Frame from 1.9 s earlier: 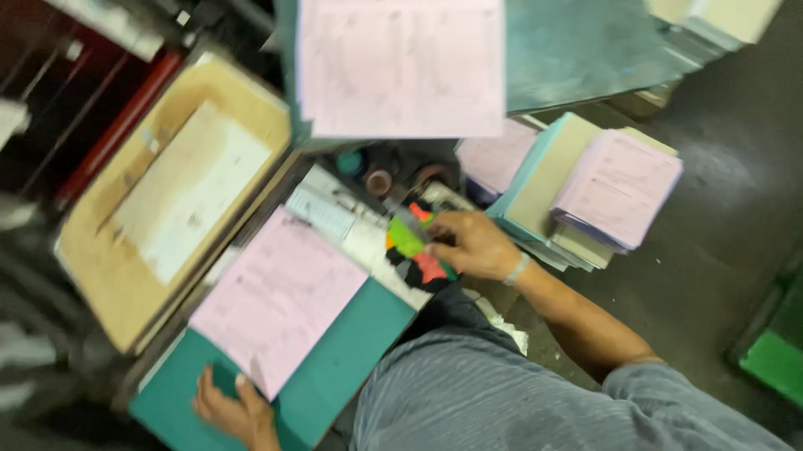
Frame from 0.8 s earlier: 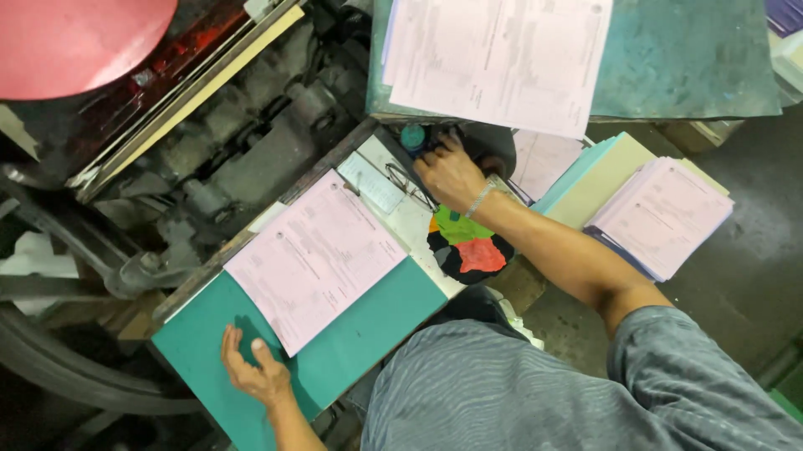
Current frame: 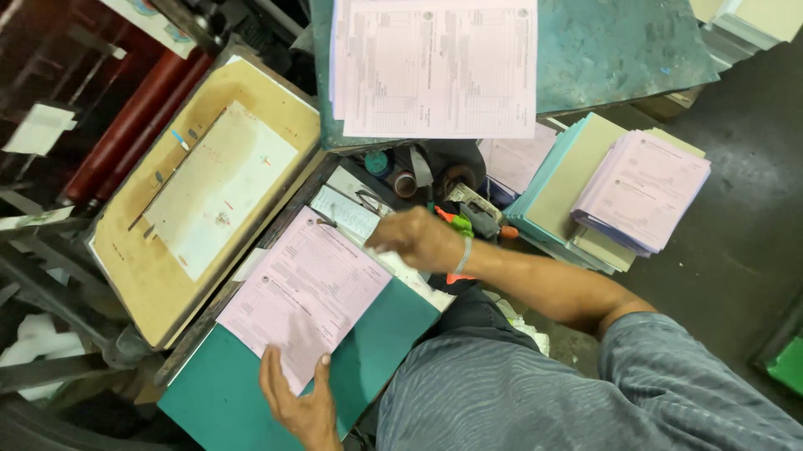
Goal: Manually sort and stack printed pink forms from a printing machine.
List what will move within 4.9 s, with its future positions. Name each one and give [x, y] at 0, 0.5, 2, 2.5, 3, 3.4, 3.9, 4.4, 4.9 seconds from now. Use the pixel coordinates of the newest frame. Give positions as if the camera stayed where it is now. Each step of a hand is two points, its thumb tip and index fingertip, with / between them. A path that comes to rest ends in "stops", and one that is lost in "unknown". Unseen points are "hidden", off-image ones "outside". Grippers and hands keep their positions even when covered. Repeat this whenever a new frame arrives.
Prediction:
pink printed form: [440, 69] [440, 69] [278, 203] [221, 227] [219, 224] [217, 220] [214, 216] [290, 346] outside
pink printed form: hidden hidden hidden hidden [403, 68] [439, 59] [364, 122] [223, 196] [211, 208]
left hand: [333, 355]/[280, 345] [344, 299]/[348, 302] unknown
right hand: [388, 244]/[371, 242] [385, 222]/[388, 213] [335, 183]/[332, 185] [285, 219]/[254, 199] [475, 133]/[481, 111] [516, 92]/[528, 102] [434, 114]/[428, 121] [257, 169]/[259, 177] [318, 229]/[301, 195]

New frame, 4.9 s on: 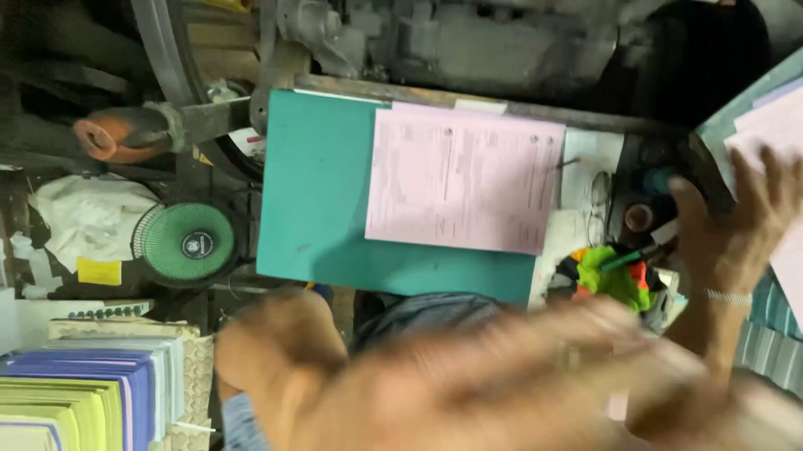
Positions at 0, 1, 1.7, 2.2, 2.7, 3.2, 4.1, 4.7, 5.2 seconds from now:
pink printed form: [547, 17] [554, 19] [474, 221] [484, 196] [522, 235] [522, 235] hidden hidden hidden
pink printed form: [775, 144] [720, 170] [538, 25] [534, 33] [530, 42] [525, 53] [468, 214] [523, 230] [523, 230]
pink printed form: hidden hidden hidden [784, 139] [788, 207] [646, 159] [571, 39] stops
pink printed form: hidden hidden hidden hidden hidden hidden [771, 186] outside [661, 184]
left hand: [532, 398]/[574, 336] [540, 128]/[534, 82] [423, 278]/[431, 257] [431, 266]/[412, 209] [554, 250]/[567, 200] [508, 132]/[498, 71] [419, 280]/[396, 217] [496, 238]/[487, 179] [526, 157]/[532, 104]
right hand: [671, 190]/[728, 161] [752, 256]/[740, 250] [586, 66]/[572, 57] [701, 188]/[786, 158] [714, 251]/[708, 231] [715, 238]/[690, 231] [638, 154]/[663, 126] [736, 261]/[742, 235] [725, 261]/[704, 259]

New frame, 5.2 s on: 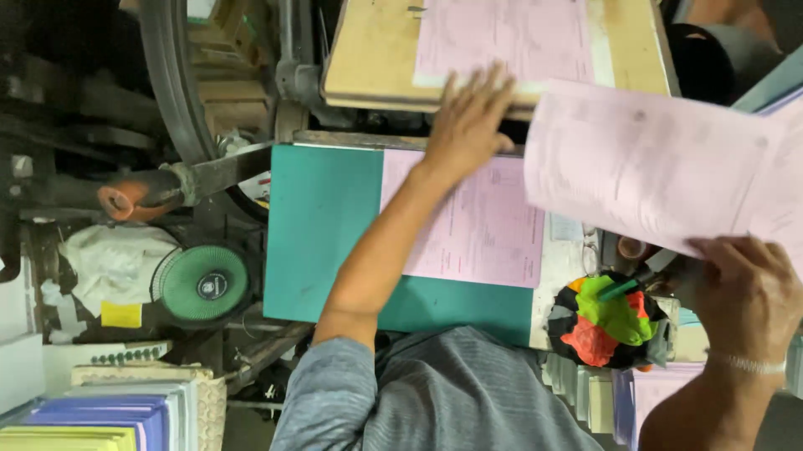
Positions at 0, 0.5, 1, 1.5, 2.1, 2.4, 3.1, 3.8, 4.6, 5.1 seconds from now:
pink printed form: [504, 40] [444, 162] [444, 205] [472, 215] [472, 215] [472, 215] hidden hidden hidden hidden
pink printed form: [646, 165] [516, 16] hidden hidden [505, 32] [509, 121] [464, 203] [455, 227] [455, 227] hidden
pink printed form: hidden hidden [762, 187] outside [639, 139] [551, 54] hidden hidden [486, 140] [445, 208]
pink printed form: hidden hidden hidden hidden hidden hidden [777, 172] [764, 200] [529, 17] outside
left hand: [510, 142]/[513, 87] [396, 208]/[402, 186] [410, 276]/[384, 218] [503, 234]/[504, 187] [500, 124]/[492, 60] [442, 149]/[449, 121] [422, 271]/[393, 216] [639, 233]/[659, 217] [423, 181]/[429, 161] [413, 277]/[383, 213]
right hand: [717, 247]/[694, 244] [601, 57]/[593, 65] [596, 127]/[622, 93] [728, 242]/[736, 217] [712, 226]/[691, 225] [651, 102]/[628, 106] [617, 137]/[652, 96] [705, 257]/[691, 242] [614, 66]/[602, 74] [572, 121]/[581, 93]

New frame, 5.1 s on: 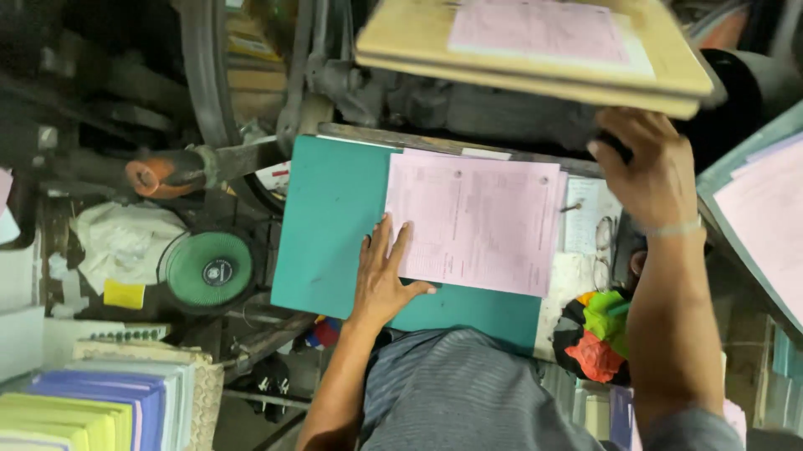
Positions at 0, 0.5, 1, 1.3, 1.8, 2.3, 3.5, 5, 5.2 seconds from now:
pink printed form: [474, 223] [499, 230] [499, 230] [499, 230] hidden hidden hidden hidden hidden
pink printed form: [540, 30] [540, 30] [540, 30] [518, 42] [483, 239] [480, 225] [478, 245] hidden hidden
pink printed form: hidden outside [720, 210] [621, 119] [547, 54] hidden [522, 127] [485, 242] [485, 242]
pink printed form: hidden hidden hidden hidden hidden outside [612, 123] hidden [537, 53]
pink printed form: hidden hidden hidden hidden hidden hidden hidden [747, 254] [701, 225]
left hand: [432, 290]/[408, 225] [463, 255]/[455, 204] [566, 184]/[578, 158] [494, 145]/[494, 96] [408, 276]/[418, 255] [440, 286]/[416, 224] [468, 158]/[471, 126] [624, 274]/[658, 255] [569, 210]/[578, 198]
right hand: [598, 150]/[608, 124] [736, 259]/[756, 243] [751, 300]/[731, 293] [693, 194]/[676, 192] [605, 104]/[601, 92] [701, 258]/[766, 225] [695, 178]/[680, 179] [684, 293]/[677, 273] [737, 316]/[715, 308]

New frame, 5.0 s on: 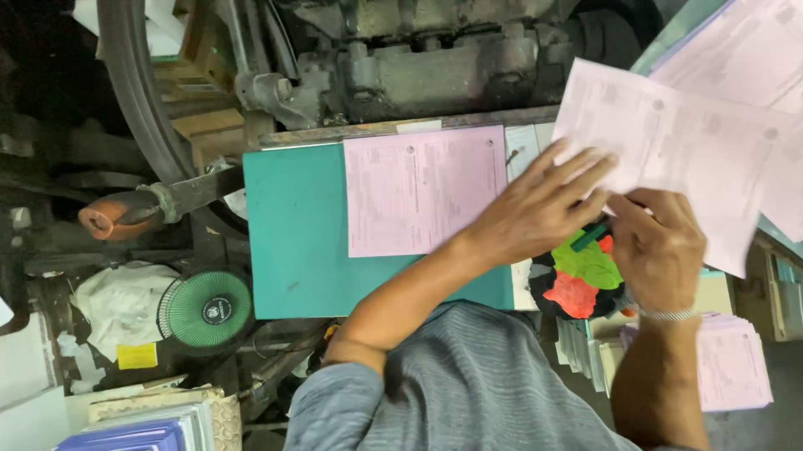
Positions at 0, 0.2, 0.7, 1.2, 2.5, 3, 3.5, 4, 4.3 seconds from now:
pink printed form: hidden [434, 10] [443, 122] [429, 203] [465, 207] hidden hidden hidden hidden
pink printed form: [665, 157] [631, 141] [468, 33] [436, 3] [444, 12] [443, 209] [435, 203] [437, 196] [437, 196]
pink printed form: hidden hidden hidden [689, 121] [558, 71] [471, 7] [464, 4] outside outside
pink printed form: hidden hidden hidden hidden hidden hidden [733, 84] [720, 148] [653, 139]
left hand: [567, 208]/[590, 180] [509, 159]/[514, 144] [384, 168]/[388, 148] [394, 275]/[361, 227] [454, 118]/[431, 58] [389, 256]/[390, 233] [406, 273]/[373, 225] [579, 208]/[596, 177] [511, 146]/[514, 102]
right hand: [631, 213]/[618, 194] [696, 224]/[674, 222] [555, 58]/[548, 64] [524, 83]/[522, 49] [651, 124]/[637, 128] [538, 45]/[535, 32] [637, 158]/[720, 101] [656, 191]/[648, 186] [720, 220]/[706, 226]

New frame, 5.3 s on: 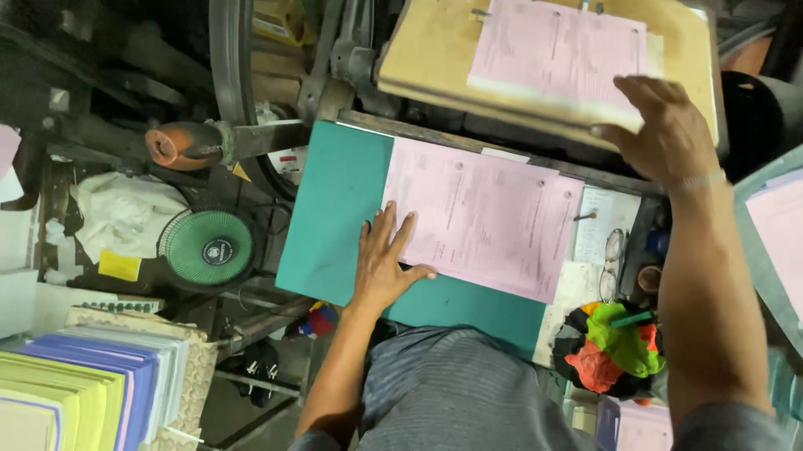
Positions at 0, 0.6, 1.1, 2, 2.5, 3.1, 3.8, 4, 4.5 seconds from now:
pink printed form: [474, 215] [496, 208] [496, 208] hidden hidden hidden hidden hidden hidden
pink printed form: [558, 53] [558, 53] [558, 53] [488, 216] [487, 211] [471, 208] [471, 208] [471, 208] hidden
pink printed form: hidden outside [759, 241] [568, 34] hidden hidden [492, 176] [464, 229] [476, 213]
pink printed form: hidden hidden hidden hidden outside [757, 229] [562, 52] [554, 50] hidden
left hand: [433, 276]/[413, 217] [478, 250]/[484, 191] [636, 238]/[651, 229] [417, 255]/[423, 228] [431, 273]/[419, 216] [446, 205]/[437, 167] [424, 203]/[439, 182] [404, 262]/[416, 243] [425, 274]/[411, 218]
right hand: [597, 140]/[621, 97] [754, 275]/[782, 259] [742, 311]/[731, 300] [617, 97]/[622, 75] unknown

